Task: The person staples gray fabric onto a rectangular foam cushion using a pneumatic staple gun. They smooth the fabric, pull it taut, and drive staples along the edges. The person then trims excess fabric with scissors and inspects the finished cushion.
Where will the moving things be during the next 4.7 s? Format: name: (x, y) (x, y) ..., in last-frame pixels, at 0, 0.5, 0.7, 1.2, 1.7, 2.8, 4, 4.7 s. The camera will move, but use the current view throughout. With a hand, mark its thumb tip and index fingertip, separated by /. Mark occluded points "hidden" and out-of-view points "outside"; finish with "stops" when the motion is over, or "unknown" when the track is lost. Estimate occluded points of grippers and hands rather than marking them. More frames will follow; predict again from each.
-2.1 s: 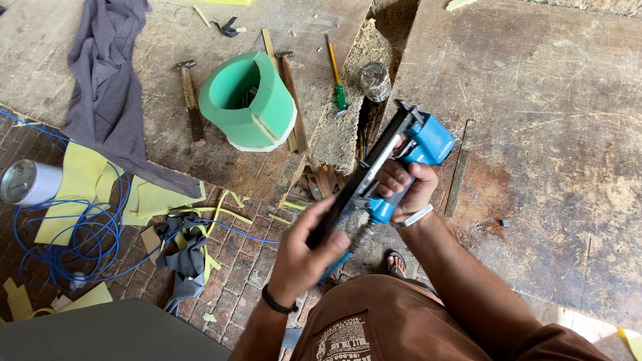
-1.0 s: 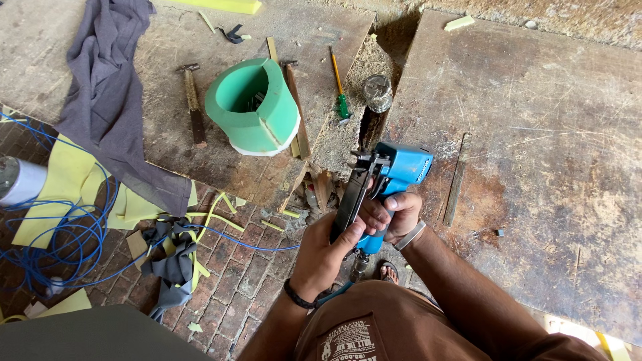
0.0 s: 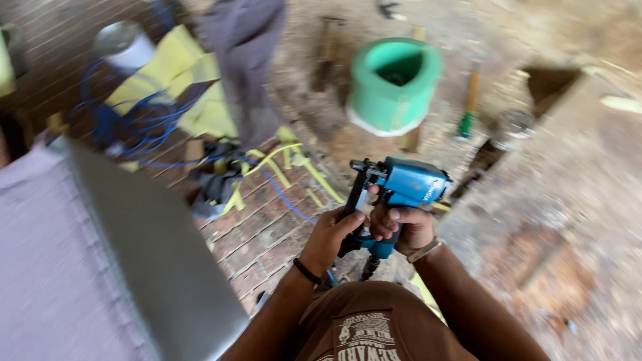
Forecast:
blue pneumatic staple gun: (396, 201) (255, 181) (215, 153) (122, 68) outside outside outside outside
gray upholstery cover fabric: (55, 271) (55, 271) (55, 271) (55, 271) (55, 271) (55, 271) outside outside
left hand: (359, 214)/(365, 222) (168, 231)/(147, 223) (138, 229)/(85, 228) (58, 171)/(23, 173) outside outside (12, 147)/outside (17, 153)/outside
right hand: (395, 211)/(372, 189) (266, 195)/(268, 195) (230, 169)/(225, 162) (139, 84)/(143, 87) outside outside outside (1, 140)/outside

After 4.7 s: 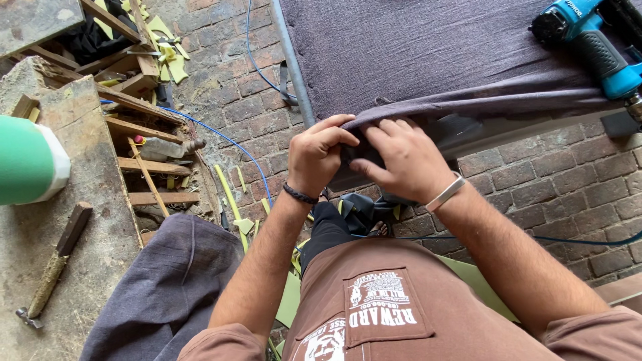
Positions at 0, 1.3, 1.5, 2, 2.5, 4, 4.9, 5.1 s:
blue pneumatic staple gun: (592, 42) (592, 42) (592, 42) (598, 25) (398, 158) (513, 159) outside outside
gray upholstery cover fabric: (441, 55) (443, 75) (458, 63) (487, 42) (462, 56) (475, 24) stops
left hand: (338, 141)/(353, 135) (336, 172)/(352, 163) (342, 177)/(352, 165) (337, 177)/(349, 168) (332, 179)/(344, 172) (360, 101)/(366, 95) outside outside
right hand: (356, 165)/(363, 133) (373, 167)/(370, 161) (497, 78)/(503, 67) (563, 62)/(613, 2) (418, 181)/(419, 168) (481, 189)/(492, 179) outside outside

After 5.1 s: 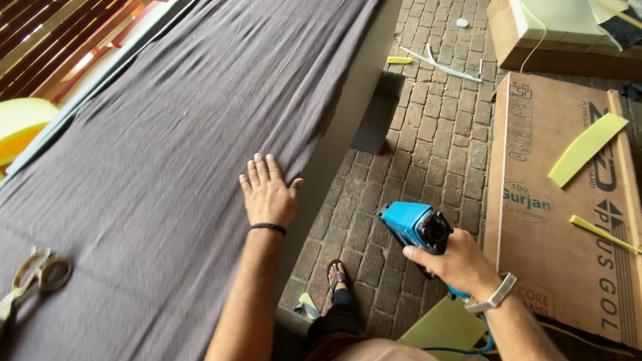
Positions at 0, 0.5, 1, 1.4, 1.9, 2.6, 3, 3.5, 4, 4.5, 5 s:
blue pneumatic staple gun: (419, 231) (425, 91) (425, 15) (402, 16) (376, 50) (373, 62) (373, 58) (359, 44) (350, 53) (340, 69) (312, 104)
gray upholstery cover fabric: (166, 170) (166, 170) (263, 76) (247, 109) (228, 120) (238, 116) (237, 106) (246, 118) (240, 129) (215, 169) (210, 179)
left hand: (299, 177)/(265, 155) (335, 89)/(306, 76) (343, 64)/(333, 64) (327, 114)/(307, 110) (289, 99)/(290, 99) (320, 104)/(308, 106) (297, 84)/(296, 72) (317, 105)/(314, 96) (289, 128)/(293, 116) (270, 182)/(250, 166) (265, 187)/(268, 180)
right hand: (407, 250)/(416, 247) (414, 113)/(421, 119) (419, 38)/(420, 40) (397, 45)/(402, 44) (378, 79)/(381, 78) (377, 87)/(380, 87) (377, 82)/(380, 83) (366, 68)/(366, 65) (358, 74)/(363, 68) (349, 92)/(361, 81) (325, 127)/(334, 119)

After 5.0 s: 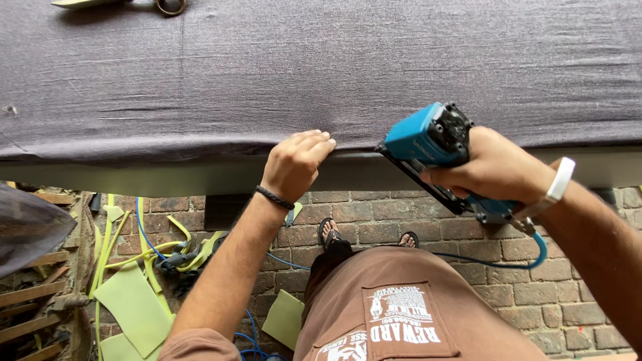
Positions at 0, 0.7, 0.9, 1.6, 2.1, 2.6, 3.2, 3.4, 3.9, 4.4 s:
blue pneumatic staple gun: (436, 150) (388, 148) (390, 149) (307, 155) (236, 153) (238, 152) (252, 156) (217, 158) (80, 141) (64, 147)
gray upholstery cover fabric: (321, 75) (291, 82) (281, 83) (220, 78) (172, 79) (172, 77) (153, 79) (140, 82) (110, 84) (105, 92)
left hand: (322, 142)/(332, 141) (318, 147)/(326, 145) (242, 132)/(259, 121) (184, 136)/(201, 128) (178, 151)/(193, 136) (109, 159)/(123, 123) (62, 120)/(71, 110) (59, 142)/(74, 131) (62, 155)/(77, 142) (30, 158)/(44, 135)
right hand: (422, 178)/(441, 183) (376, 169)/(390, 172) (376, 175)/(386, 175) (292, 181)/(311, 186) (224, 175)/(240, 172) (227, 175)/(243, 172) (241, 180)/(249, 174) (207, 182)/(224, 177) (75, 167)/(95, 172) (59, 174)/(86, 177)

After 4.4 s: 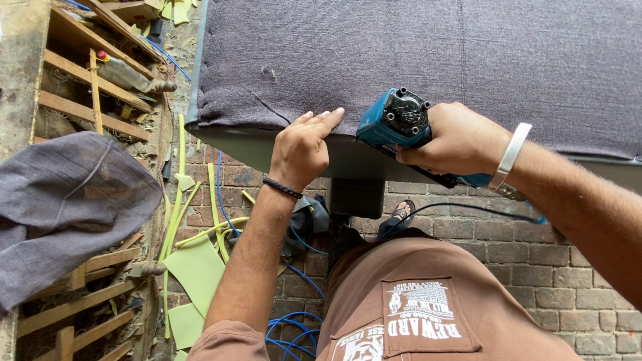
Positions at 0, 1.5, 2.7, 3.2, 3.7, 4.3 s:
blue pneumatic staple gun: (403, 128) outside outside outside outside outside
gray upholstery cover fabric: (421, 68) outside outside outside outside outside
left hand: (313, 133)/(340, 109) outside outside outside outside outside
right hand: (395, 158)/(419, 163) outside outside outside outside outside

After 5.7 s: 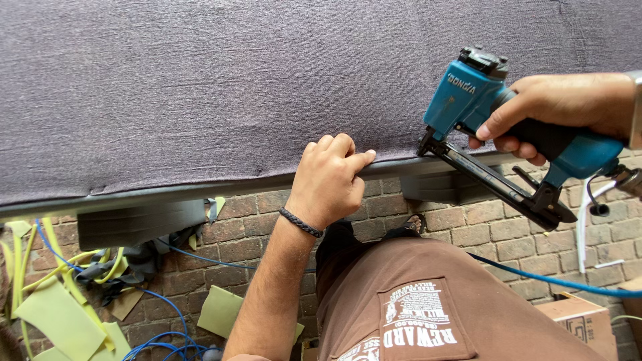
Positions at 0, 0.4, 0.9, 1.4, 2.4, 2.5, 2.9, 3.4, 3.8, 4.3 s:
blue pneumatic staple gun: (507, 128) (455, 132) (397, 135) (360, 133) outside outside outside (636, 103) outside outside
gray upholstery cover fabric: (291, 85) (273, 84) (251, 89) (234, 92) (506, 29) (505, 34) (482, 47) (462, 42) (469, 33) outside
left hand: (354, 175)/(373, 157) (339, 176)/(338, 160) (294, 180)/(287, 165) (232, 180)/(237, 159) (562, 149)/(583, 121) (560, 147)/(577, 122) (560, 147)/(561, 131) (486, 130)/(485, 125) (481, 123)/(482, 118) outside
right hand: (474, 139)/(486, 146) (430, 138)/(436, 153) (375, 139)/(381, 158) (335, 139)/(345, 157) outside outside outside (613, 112)/(594, 126) (633, 111)/outside outside

